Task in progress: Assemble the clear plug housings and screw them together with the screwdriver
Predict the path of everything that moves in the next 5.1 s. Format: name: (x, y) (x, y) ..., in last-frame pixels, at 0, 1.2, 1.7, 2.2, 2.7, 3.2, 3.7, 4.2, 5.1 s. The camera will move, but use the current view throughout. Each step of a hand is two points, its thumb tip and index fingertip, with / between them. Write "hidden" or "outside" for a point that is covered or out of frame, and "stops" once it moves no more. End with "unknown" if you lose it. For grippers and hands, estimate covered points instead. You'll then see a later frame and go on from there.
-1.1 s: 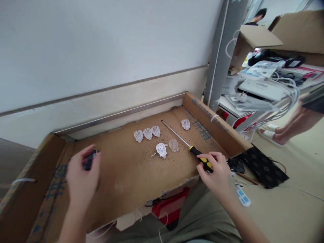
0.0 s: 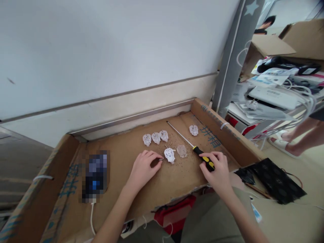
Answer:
clear plastic plug cover: (182, 151) (171, 137) (171, 139) (170, 140) (171, 140) (171, 140) (183, 154) stops
small clear cord clamp with screws: (160, 159) (163, 139) (167, 143) (167, 144) (169, 144) (171, 144) hidden hidden hidden
left hand: (161, 161)/(163, 160) (164, 139)/(162, 133) (167, 146)/(168, 141) (167, 146)/(168, 140) (167, 147)/(170, 143) (168, 146)/(170, 144) (182, 157)/(181, 156) (181, 157)/(181, 157) (184, 162)/(181, 157)
right hand: (204, 162)/(201, 156) (169, 141)/(170, 134) (169, 146)/(170, 134) (168, 148)/(169, 135) (170, 148)/(169, 134) (171, 149)/(169, 134) (185, 158)/(179, 144) (188, 158)/(184, 154) (188, 156)/(186, 155)

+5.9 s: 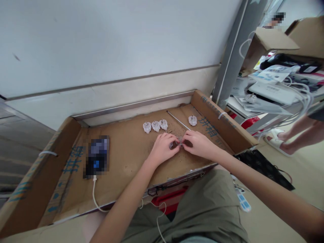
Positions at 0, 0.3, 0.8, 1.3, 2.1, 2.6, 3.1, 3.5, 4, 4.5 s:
black and yellow screwdriver: (178, 122) (178, 122) (217, 113) (260, 82) (226, 94) (192, 89) stops
right hand: (182, 145)/(185, 142) (188, 144)/(186, 139) (219, 120)/(223, 107) (289, 8)/(271, 55) (230, 48)/(227, 76) (210, 32)/(195, 50) unknown

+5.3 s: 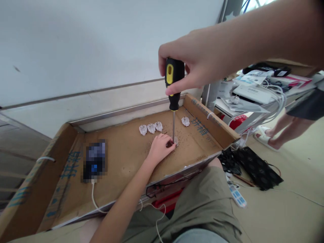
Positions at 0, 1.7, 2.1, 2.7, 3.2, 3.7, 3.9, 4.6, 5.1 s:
black and yellow screwdriver: (174, 96) (180, 97) (184, 96) (179, 93) (200, 82) (193, 88) stops
right hand: (165, 95)/(166, 76) (174, 84)/(172, 74) (185, 93)/(176, 72) (169, 85)/(172, 76) (184, 65)/(195, 87) (176, 73)/(191, 93) stops

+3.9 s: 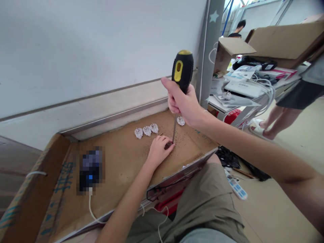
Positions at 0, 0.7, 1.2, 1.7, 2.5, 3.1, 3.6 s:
black and yellow screwdriver: (180, 89) (179, 88) (180, 87) (182, 84) (181, 85) (186, 85) (174, 91)
right hand: (160, 77)/(178, 96) (159, 75)/(176, 95) (160, 76)/(178, 93) (162, 74)/(180, 93) (162, 75)/(180, 94) (170, 75)/(179, 91) (163, 78)/(167, 64)

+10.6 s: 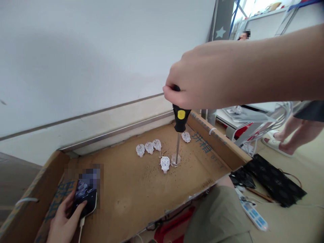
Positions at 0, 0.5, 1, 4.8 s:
black and yellow screwdriver: (181, 119) (182, 123) (184, 123) (191, 160)
right hand: (175, 95)/(189, 96) (181, 129)/(174, 120) (166, 118)/(195, 103) unknown

